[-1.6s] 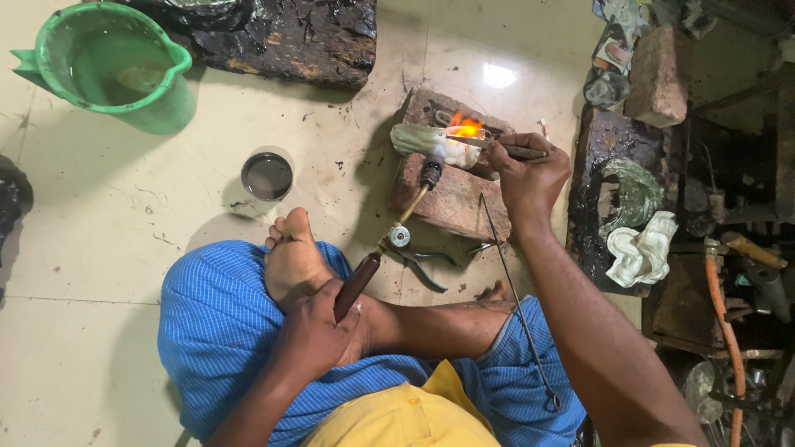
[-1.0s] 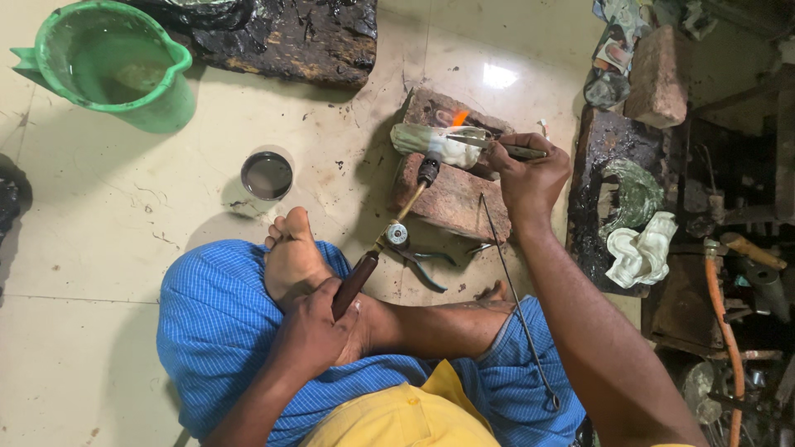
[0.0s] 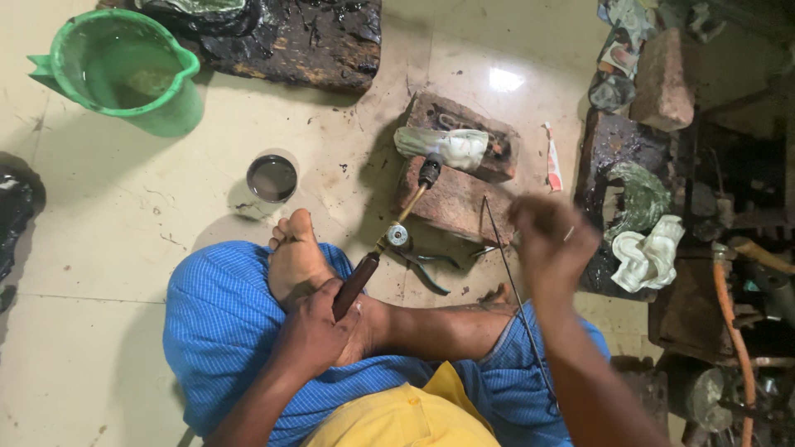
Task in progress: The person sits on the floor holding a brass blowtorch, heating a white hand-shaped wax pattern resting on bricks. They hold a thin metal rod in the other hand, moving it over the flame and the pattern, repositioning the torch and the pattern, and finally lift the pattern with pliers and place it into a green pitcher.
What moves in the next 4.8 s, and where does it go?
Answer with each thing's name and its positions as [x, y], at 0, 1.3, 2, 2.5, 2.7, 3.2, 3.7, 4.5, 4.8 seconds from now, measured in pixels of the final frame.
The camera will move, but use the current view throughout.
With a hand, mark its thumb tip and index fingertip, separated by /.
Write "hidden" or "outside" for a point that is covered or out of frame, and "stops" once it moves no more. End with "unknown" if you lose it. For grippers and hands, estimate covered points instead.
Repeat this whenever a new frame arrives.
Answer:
brass blowtorch with wooden handle: [385, 240] [424, 271] [411, 264] [413, 263] [413, 263] [414, 265] [413, 265] [401, 264] [397, 261]
metal tweezers: [542, 225] hidden hidden hidden hidden hidden hidden [435, 281] [435, 281]
left hand: [357, 305]/[345, 289] [382, 343]/[366, 311] [379, 339]/[363, 317] [383, 338]/[366, 318] [382, 337]/[365, 316] [373, 344]/[359, 322] [373, 346]/[362, 318] [372, 343]/[358, 316] [368, 336]/[355, 315]
right hand: [530, 207]/[518, 210] [414, 266]/[425, 257] [406, 262]/[408, 225] [406, 260]/[407, 234] [404, 260]/[408, 242] [398, 266]/[405, 233] [402, 266]/[413, 254] [484, 269]/[505, 245] [510, 320]/[520, 300]

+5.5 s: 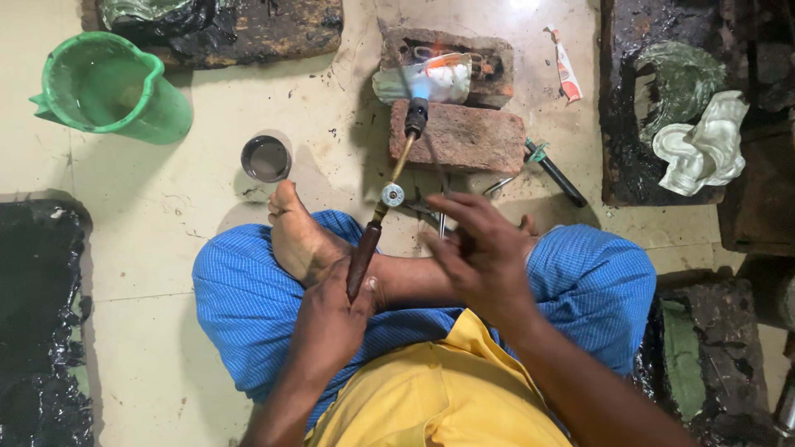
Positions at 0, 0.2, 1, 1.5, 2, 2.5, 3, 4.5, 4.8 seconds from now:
thin metal rod with looped end: [429, 211] [396, 160] [527, 138] [449, 136] [365, 133] [483, 148] [574, 159] [542, 131] [542, 131]
right hand: [427, 240]/[432, 200] [375, 222]/[388, 180] [549, 194]/[547, 159] [501, 232]/[484, 202] [375, 208]/[389, 177] [491, 192]/[485, 162] [596, 178]/[594, 171] [566, 152]/[553, 133] [568, 150]/[556, 133]

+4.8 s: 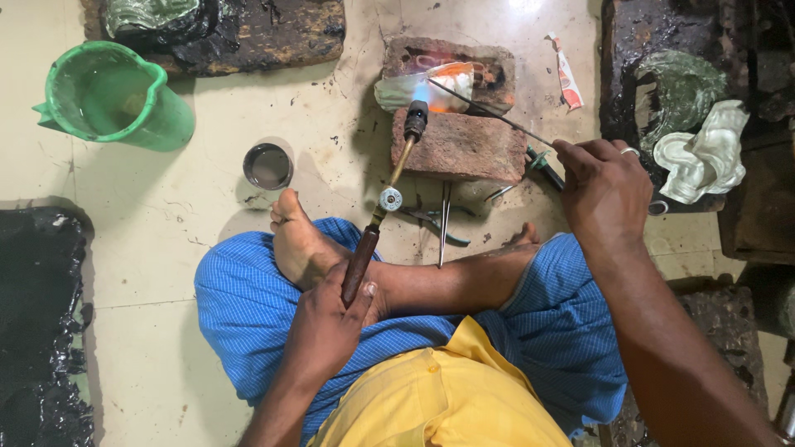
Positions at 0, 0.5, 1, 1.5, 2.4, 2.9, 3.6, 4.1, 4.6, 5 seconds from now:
thin metal rod with looped end: [544, 144] [543, 143] [543, 152] [544, 154] [556, 158] [376, 144] [411, 135] [577, 155] [553, 162] [551, 163]
right hand: [569, 163]/[558, 146] [567, 162]/[557, 149] [567, 169]/[557, 156] [568, 172]/[556, 159] [577, 177]/[570, 158] [373, 227]/[386, 193] [416, 216]/[430, 173] [602, 184]/[606, 174] [590, 194]/[586, 185] [583, 189]/[579, 185]

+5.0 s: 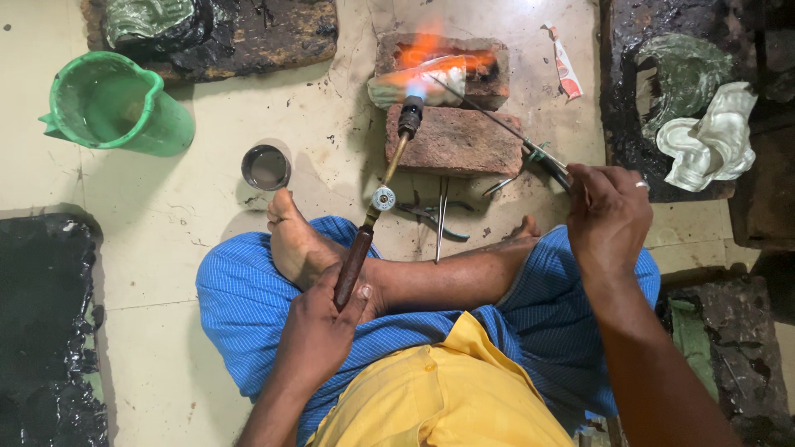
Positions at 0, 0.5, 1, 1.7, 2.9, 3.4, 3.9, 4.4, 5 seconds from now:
right hand: [578, 177]/[574, 173] [577, 177]/[570, 173] [579, 176]/[571, 168] [576, 175]/[568, 167] [574, 176]/[567, 166] [571, 177]/[563, 166] stops

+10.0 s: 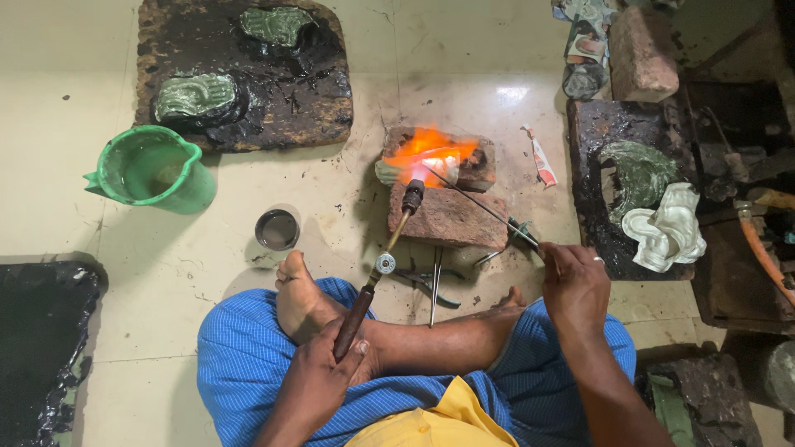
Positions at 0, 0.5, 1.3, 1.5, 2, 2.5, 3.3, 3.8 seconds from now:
brass blowtorch with wooden handle: [379, 268] [379, 267] [378, 266] [377, 267] [376, 267] [376, 266] [375, 266] [353, 250]
left hand: [364, 344]/[351, 334] [363, 342]/[350, 332] [363, 340]/[350, 332] [361, 341]/[348, 332] [361, 341]/[347, 331] [360, 342]/[346, 332] [359, 340]/[346, 330] [347, 333]/[338, 324]

